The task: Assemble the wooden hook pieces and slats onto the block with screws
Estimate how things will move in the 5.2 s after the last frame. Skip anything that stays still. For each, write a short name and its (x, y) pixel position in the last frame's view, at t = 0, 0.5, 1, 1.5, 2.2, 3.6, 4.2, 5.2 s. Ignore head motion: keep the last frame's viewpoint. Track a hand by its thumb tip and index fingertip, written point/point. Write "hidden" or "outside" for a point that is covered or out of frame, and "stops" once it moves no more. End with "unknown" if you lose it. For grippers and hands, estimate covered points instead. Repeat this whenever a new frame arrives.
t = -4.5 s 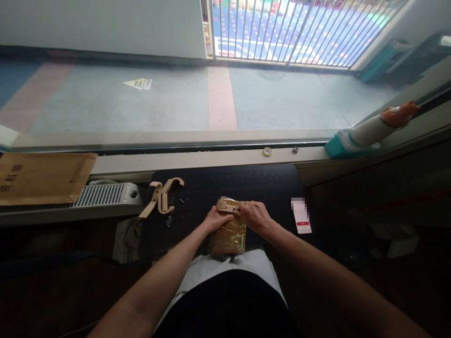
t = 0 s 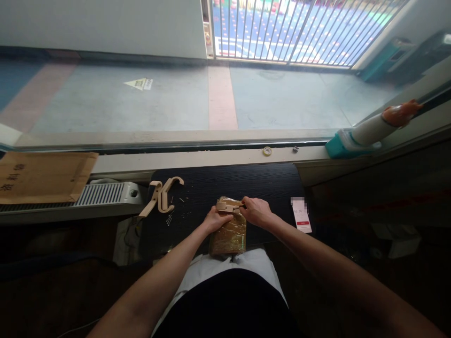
plastic-wrapped wooden block: (228, 231) (228, 231) (227, 231) (226, 230) (222, 223) stops
light wooden hook piece: (228, 207) (227, 207) (226, 207) (225, 208) (234, 209) (239, 214) stops
right hand: (242, 207)/(243, 208) (241, 208)/(242, 210) (244, 205)/(241, 206) (243, 209)/(244, 216) (249, 213)/(251, 218) (244, 215)/(245, 217) (235, 214)/(235, 216) (243, 211)/(243, 214)

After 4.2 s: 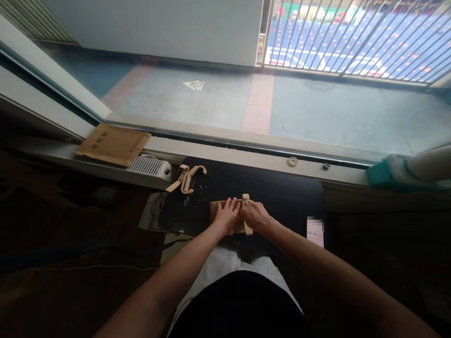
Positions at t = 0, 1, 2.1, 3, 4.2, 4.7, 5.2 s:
right hand: (244, 213)/(243, 214) (252, 213)/(252, 215) (249, 213)/(249, 217) (251, 210)/(254, 214) (248, 211)/(248, 215) (248, 213)/(248, 215) (255, 209)/(259, 215)

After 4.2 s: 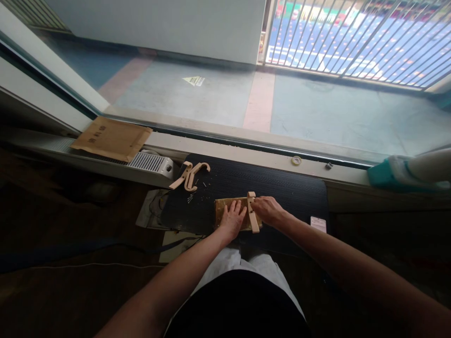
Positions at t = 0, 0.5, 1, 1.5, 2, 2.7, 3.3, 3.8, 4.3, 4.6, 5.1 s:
right hand: (255, 209)/(255, 213) (255, 210)/(255, 213) (261, 207)/(265, 212) (259, 201)/(258, 202) (257, 209)/(257, 210) stops

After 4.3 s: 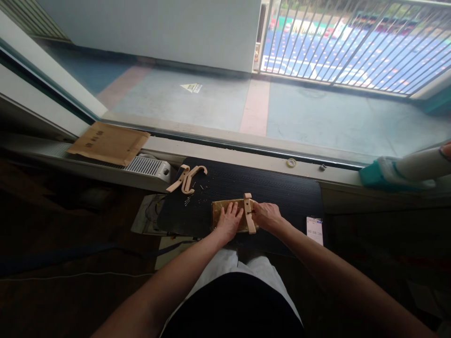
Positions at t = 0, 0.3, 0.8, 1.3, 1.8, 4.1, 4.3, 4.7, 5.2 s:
plastic-wrapped wooden block: (234, 216) (234, 216) (235, 216) (234, 216) (234, 216) hidden (244, 233) stops
small dark screwdriver: (253, 211) (252, 209) (252, 207) (255, 210) (251, 208) (263, 213) stops
right hand: (255, 211)/(256, 213) (254, 210)/(254, 214) (255, 210)/(254, 213) (257, 209)/(259, 212) (253, 209)/(253, 214) (269, 218)/(265, 220) (272, 216)/(269, 220) (270, 218)/(267, 218) (269, 219)/(266, 223)

